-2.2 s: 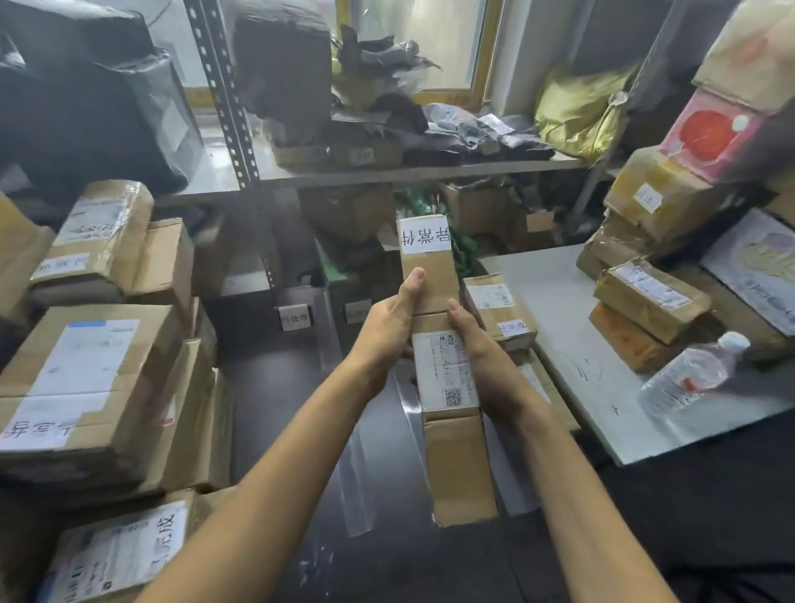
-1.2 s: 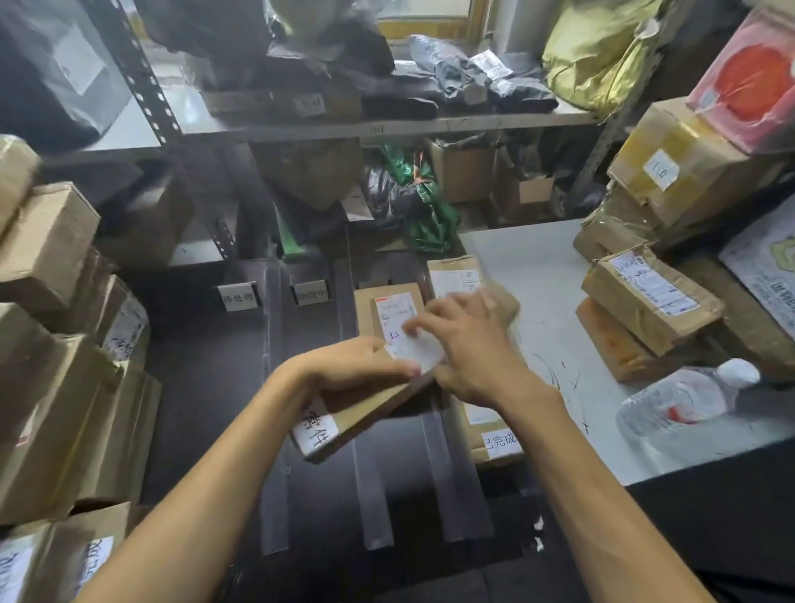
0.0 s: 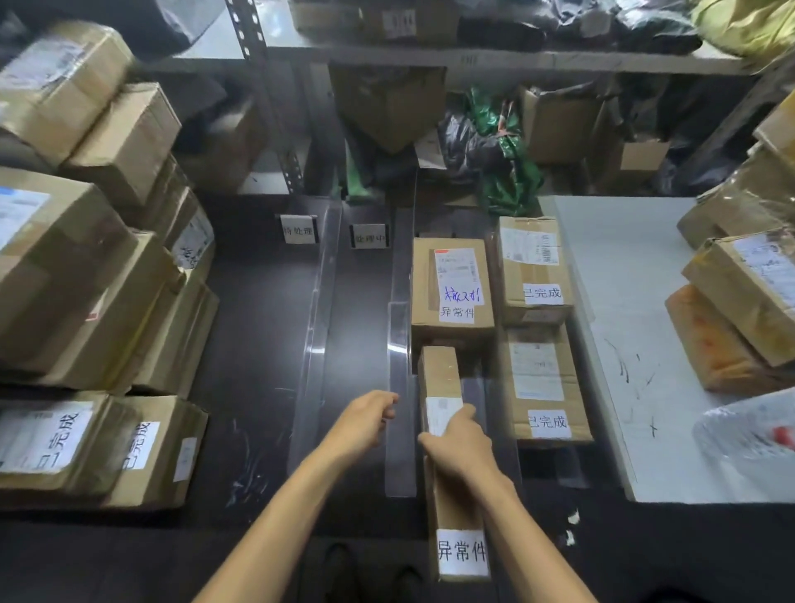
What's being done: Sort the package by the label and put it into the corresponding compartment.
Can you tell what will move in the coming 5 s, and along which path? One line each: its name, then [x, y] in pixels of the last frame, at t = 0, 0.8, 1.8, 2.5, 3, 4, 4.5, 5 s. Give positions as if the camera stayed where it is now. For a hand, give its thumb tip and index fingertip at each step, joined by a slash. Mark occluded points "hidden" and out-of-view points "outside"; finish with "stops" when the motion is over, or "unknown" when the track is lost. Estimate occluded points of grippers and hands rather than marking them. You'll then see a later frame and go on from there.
long narrow cardboard box: [450, 460] [430, 425] [424, 433] stops
long taped box with handwritten label: [56, 87] [56, 87] [56, 87] [56, 87] [56, 87] [109, 54] [290, 188] [468, 369]
left hand: [393, 395]/[406, 399] [371, 392]/[387, 393] [323, 327]/[349, 326] outside outside outside [199, 146]/[217, 151] [445, 368]/[433, 343]
right hand: [418, 434]/[456, 405] [411, 411]/[442, 385] [367, 314]/[352, 310] outside outside/[7, 88] [35, 46]/[95, 73] [221, 189]/[261, 198] [479, 433]/[498, 419]

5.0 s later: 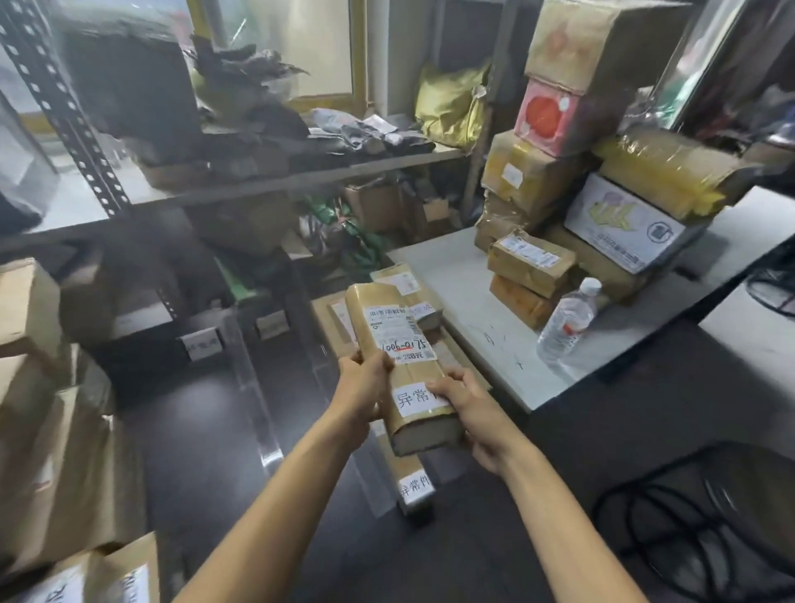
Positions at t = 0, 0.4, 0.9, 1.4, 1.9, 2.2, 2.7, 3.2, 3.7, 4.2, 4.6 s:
long taped box with handwritten label: [400, 367] [424, 385] [424, 383] [425, 387] [425, 385] [424, 382] [420, 387] [415, 382] [421, 384] [117, 435] [117, 435]
left hand: [389, 360]/[373, 356] [404, 380]/[410, 390] [403, 389]/[411, 401] [406, 394]/[396, 402] [411, 407]/[387, 409] [410, 408]/[382, 400] [414, 420]/[379, 405] [409, 411]/[377, 407] [411, 411]/[389, 405] [393, 376]/[400, 367] [118, 410]/[156, 384]
right hand: [425, 381]/[431, 374] [443, 411]/[445, 394] [441, 412]/[441, 393] [442, 420]/[440, 404] [437, 432]/[435, 395] [429, 432]/[431, 393] [420, 441]/[434, 414] [419, 431]/[417, 392] [416, 431]/[410, 400] [407, 374]/[392, 370] [189, 368]/[165, 391]

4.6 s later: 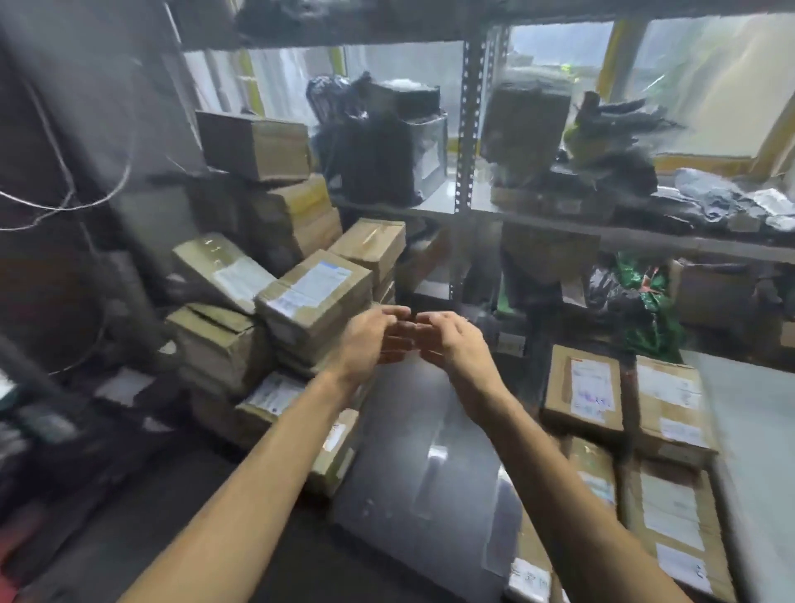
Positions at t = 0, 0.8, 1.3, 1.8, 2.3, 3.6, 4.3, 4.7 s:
cardboard box with blue-striped label: [313, 298] [313, 298] [324, 303] [379, 311] [569, 405] [586, 456] [588, 456] [595, 378]
left hand: [388, 320]/[411, 318] [294, 259]/[300, 263] [319, 265]/[319, 283] [376, 263]/[382, 283] [550, 372]/[562, 381] [575, 419]/[564, 416] [572, 417]/[560, 404] [570, 335]/[567, 345]
right hand: [432, 321]/[413, 324] [348, 288]/[358, 296] [339, 281]/[366, 282] [391, 308]/[423, 299] [598, 393]/[618, 403] [618, 432]/[616, 420] [604, 440]/[605, 435] [619, 362]/[630, 364]

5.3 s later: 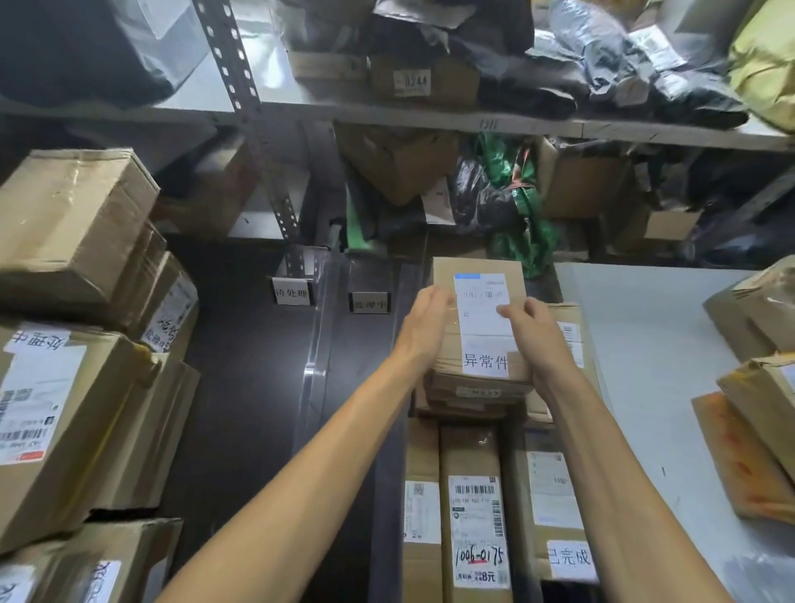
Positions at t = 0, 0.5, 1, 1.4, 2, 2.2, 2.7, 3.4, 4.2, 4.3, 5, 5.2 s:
taped cardboard box with red-cornered label: [72, 224] [72, 224] [72, 224] [72, 224] [90, 210] [191, 269] [493, 456] [460, 477] [469, 464] [477, 462] stops
left hand: [452, 288]/[457, 312] [381, 298]/[399, 292] outside/[18, 316] outside outside [26, 280]/[93, 288] [465, 502]/[454, 477] [441, 509]/[435, 442] [430, 474]/[435, 447] [444, 467]/[431, 436] [501, 495]/[466, 458] [487, 493]/[457, 464]
right hand: [500, 306]/[503, 301] [414, 283]/[406, 275] [28, 322]/[13, 322] [34, 260]/[90, 258] [40, 264]/[118, 250] [139, 352]/[188, 325] [577, 549]/[572, 505] [497, 508]/[507, 471] [493, 526]/[504, 447] [521, 524]/[503, 458] [598, 553]/[519, 494] [570, 533]/[515, 498]

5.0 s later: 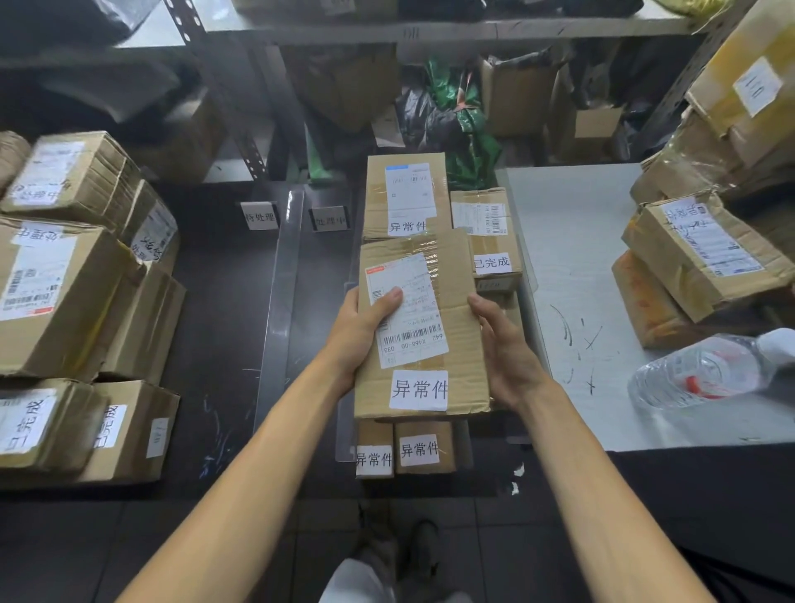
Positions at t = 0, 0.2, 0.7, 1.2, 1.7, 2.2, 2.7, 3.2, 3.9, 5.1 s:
taped cardboard box with red-cornered label: [419, 326] [418, 330] [406, 352] [411, 327] stops
wide cardboard box labelled 处理中: [56, 296] [56, 296] [56, 296] [56, 296] [56, 296] [56, 296] [71, 300] [85, 304] stops
left hand: [404, 292]/[391, 291] [399, 300]/[384, 296] [371, 326]/[371, 306] [157, 298]/[174, 281] outside outside [4, 248]/outside [15, 256]/[15, 255] [6, 249]/[14, 236] outside
right hand: [457, 295]/[427, 303] [452, 305]/[427, 312] [432, 331]/[439, 305] [247, 259]/[241, 252] outside [3, 264]/[8, 256] [57, 254]/[124, 254] [97, 258]/[134, 253] [74, 260]/[145, 253] outside

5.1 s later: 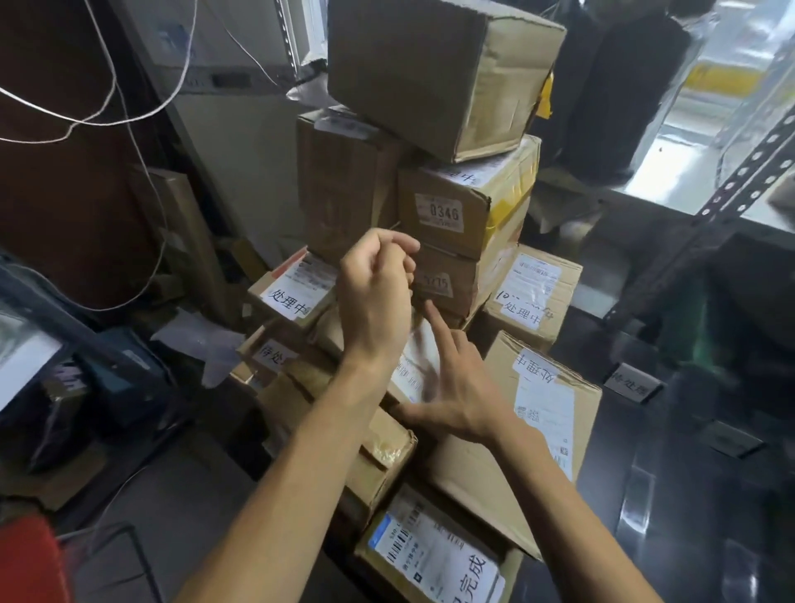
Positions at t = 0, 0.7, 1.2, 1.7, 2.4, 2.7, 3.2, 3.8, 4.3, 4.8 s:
worn cardboard box with shiny tape: [410, 361] [418, 323] [692, 445] outside outside outside outside outside outside outside
left hand: [390, 249]/[420, 250] [291, 216]/[307, 198] [743, 512]/[639, 378] outside outside outside outside outside outside [583, 528]/[615, 502]
right hand: [392, 406]/[429, 297] [419, 404]/[488, 300] [599, 488]/[767, 434] outside outside outside outside outside outside [646, 548]/[602, 514]

